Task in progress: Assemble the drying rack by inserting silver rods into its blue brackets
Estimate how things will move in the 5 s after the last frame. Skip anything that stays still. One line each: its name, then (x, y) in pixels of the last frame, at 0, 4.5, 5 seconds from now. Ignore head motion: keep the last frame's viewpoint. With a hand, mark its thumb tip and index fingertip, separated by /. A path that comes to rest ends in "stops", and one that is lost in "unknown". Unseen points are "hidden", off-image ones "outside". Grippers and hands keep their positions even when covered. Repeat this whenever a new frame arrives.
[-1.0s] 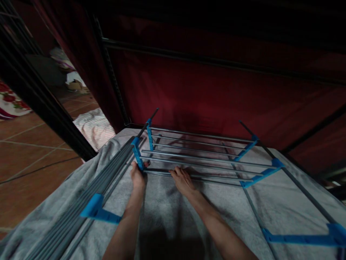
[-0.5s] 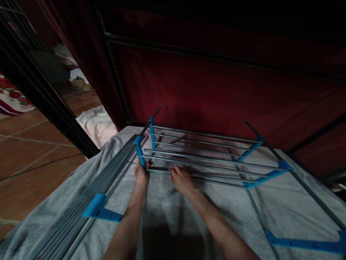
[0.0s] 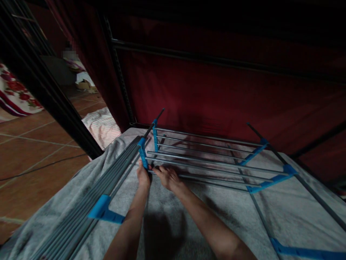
drying rack frame with blue brackets: (203, 160) (193, 158) (192, 156)
right hand: (162, 175)/(152, 170) (179, 180)/(175, 174) (179, 180)/(175, 177)

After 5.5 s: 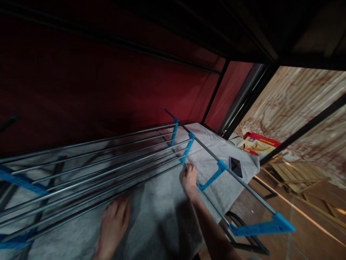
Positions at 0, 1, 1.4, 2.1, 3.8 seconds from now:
drying rack frame with blue brackets: (122, 166) (127, 160) (127, 161) (127, 162) (129, 164)
left hand: (126, 211)/(132, 201) (144, 182)/(147, 178) (143, 182)/(146, 178) (143, 183)/(147, 178) outside
right hand: (187, 174)/(186, 165) (182, 165)/(183, 162) (183, 165)/(183, 162) (183, 166)/(183, 163) (103, 179)/(98, 178)

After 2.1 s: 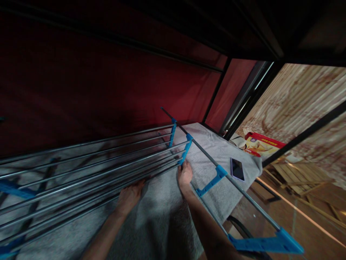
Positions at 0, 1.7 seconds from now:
left hand: (140, 186)/(144, 181) outside
right hand: (182, 168)/(182, 164) (95, 185)/(89, 183)

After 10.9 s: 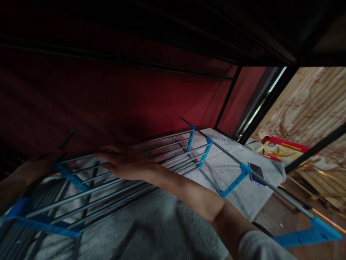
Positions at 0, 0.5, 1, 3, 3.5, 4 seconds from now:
right hand: (106, 165)/(97, 156) (210, 180)/(207, 174) (201, 175)/(200, 167) (199, 171)/(198, 166) (199, 174)/(199, 164) (198, 190)/(194, 182)

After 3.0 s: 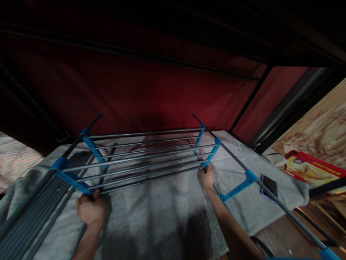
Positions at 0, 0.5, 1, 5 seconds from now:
right hand: (203, 171)/(203, 166) (203, 173)/(205, 164) (199, 188)/(196, 180) (199, 189)/(195, 180)

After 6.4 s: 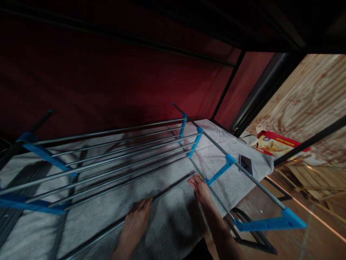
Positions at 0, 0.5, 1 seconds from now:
silver rod: (149, 201) (146, 212) (150, 217)
left hand: (146, 208)/(151, 200) (149, 216)/(155, 210) (154, 222)/(162, 214)
right hand: (194, 176)/(195, 177) (193, 184)/(193, 182) unknown

